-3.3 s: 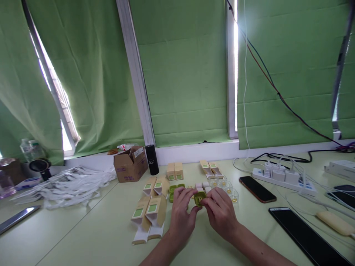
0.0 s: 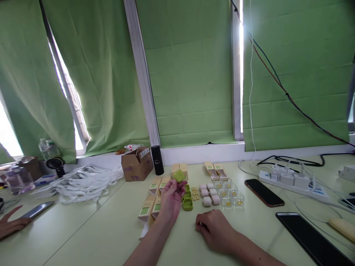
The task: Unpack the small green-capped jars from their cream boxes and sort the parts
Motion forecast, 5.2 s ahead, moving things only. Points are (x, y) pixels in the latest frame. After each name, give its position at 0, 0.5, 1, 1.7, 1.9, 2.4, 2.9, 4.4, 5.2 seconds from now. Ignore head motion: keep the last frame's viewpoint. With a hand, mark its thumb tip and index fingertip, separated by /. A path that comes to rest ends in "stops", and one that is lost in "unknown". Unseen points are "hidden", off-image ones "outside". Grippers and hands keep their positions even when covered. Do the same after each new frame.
green square outer cap: (179, 176) (178, 199) (177, 206) stops
cream box with green label: (184, 171) (184, 171) (184, 171) (184, 171) (184, 171) (184, 171) (184, 173) (202, 212) (202, 213)
left hand: (178, 180)/(178, 184) (175, 196)/(178, 200) (174, 207)/(175, 214) (175, 208)/(176, 213) (170, 199)/(175, 199) (176, 178)/(179, 173) (182, 179)/(184, 170) (198, 218)/(199, 198) (192, 214)/(196, 196)
right hand: (201, 227)/(199, 231) (201, 227)/(200, 232) (201, 228)/(201, 233) (201, 228)/(200, 232) (201, 228)/(200, 232) (201, 229)/(198, 232) (200, 229)/(198, 230) (213, 205)/(211, 202) (213, 212)/(210, 202)

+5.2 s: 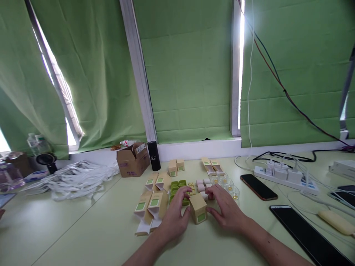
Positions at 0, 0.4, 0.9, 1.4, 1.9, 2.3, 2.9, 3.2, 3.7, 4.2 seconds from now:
cream box with green label: (198, 208) (200, 209) (200, 209) (198, 200) (195, 202) (194, 202) (199, 202) (201, 201) (202, 200) (197, 200)
left hand: (188, 209)/(192, 191) (187, 215)/(192, 193) (197, 218)/(194, 206) (194, 208)/(193, 197) (193, 207)/(197, 205) (195, 208)/(198, 206) (191, 209)/(198, 202) (194, 211)/(199, 204) (194, 211)/(196, 191) (192, 210)/(194, 190)
right hand: (209, 207)/(206, 197) (212, 199)/(209, 198) (213, 198)/(208, 195) (210, 201)/(207, 191) (209, 211)/(204, 194) (207, 211)/(203, 192) (211, 204)/(205, 193) (215, 196)/(211, 184) (222, 197)/(209, 193) (218, 210)/(203, 204)

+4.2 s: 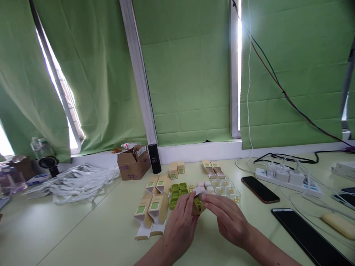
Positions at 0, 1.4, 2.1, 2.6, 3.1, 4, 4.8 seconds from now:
cream box with green label: (197, 203) (197, 204) (196, 202) (195, 199) (184, 190) (191, 199) (206, 186)
small clear jar with green cap: (199, 204) (201, 204) (202, 200) (209, 197) (210, 206) (207, 218) (207, 218)
left hand: (193, 213)/(195, 193) (195, 213)/(197, 195) (193, 211)/(195, 192) (191, 208)/(191, 190) (182, 194)/(174, 179) (184, 196)/(189, 191) (201, 202)/(200, 181)
right hand: (218, 213)/(203, 207) (205, 205)/(204, 207) (208, 200)/(208, 205) (215, 191)/(214, 194) (211, 192)/(212, 198) (203, 204)/(201, 199) (212, 188)/(206, 187)

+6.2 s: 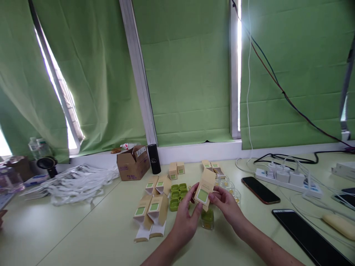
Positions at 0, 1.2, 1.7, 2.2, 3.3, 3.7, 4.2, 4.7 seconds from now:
cream box with green label: (205, 189) (206, 188) (207, 192) (208, 197) (207, 204) (201, 192) (188, 163) (194, 169)
left hand: (203, 204)/(198, 185) (195, 200)/(196, 188) (199, 199)/(196, 185) (195, 191)/(197, 191) (191, 204)/(198, 203) (188, 193)/(190, 194) (186, 162)/(182, 163) (193, 164)/(189, 164)
right hand: (210, 193)/(206, 189) (211, 192)/(206, 189) (212, 189)/(209, 195) (211, 192)/(207, 189) (217, 188)/(215, 193) stops

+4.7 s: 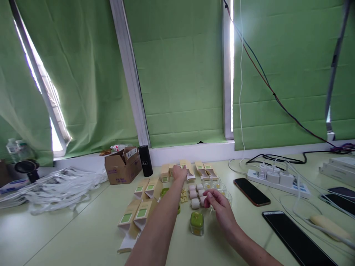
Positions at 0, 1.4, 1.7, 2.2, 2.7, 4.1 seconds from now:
small clear jar with green cap: (196, 223) (197, 223) (197, 223) (198, 204) (197, 202) (192, 212)
left hand: (185, 166)/(181, 166) (179, 184)/(181, 179) (179, 199)/(184, 194) (178, 200)/(182, 196) (185, 202)/(187, 196) (186, 217)/(195, 220)
right hand: (206, 191)/(203, 197) (200, 217)/(198, 203) (202, 241)/(197, 215) (206, 207)/(198, 196) (203, 203)/(201, 191) (204, 218)/(193, 202)

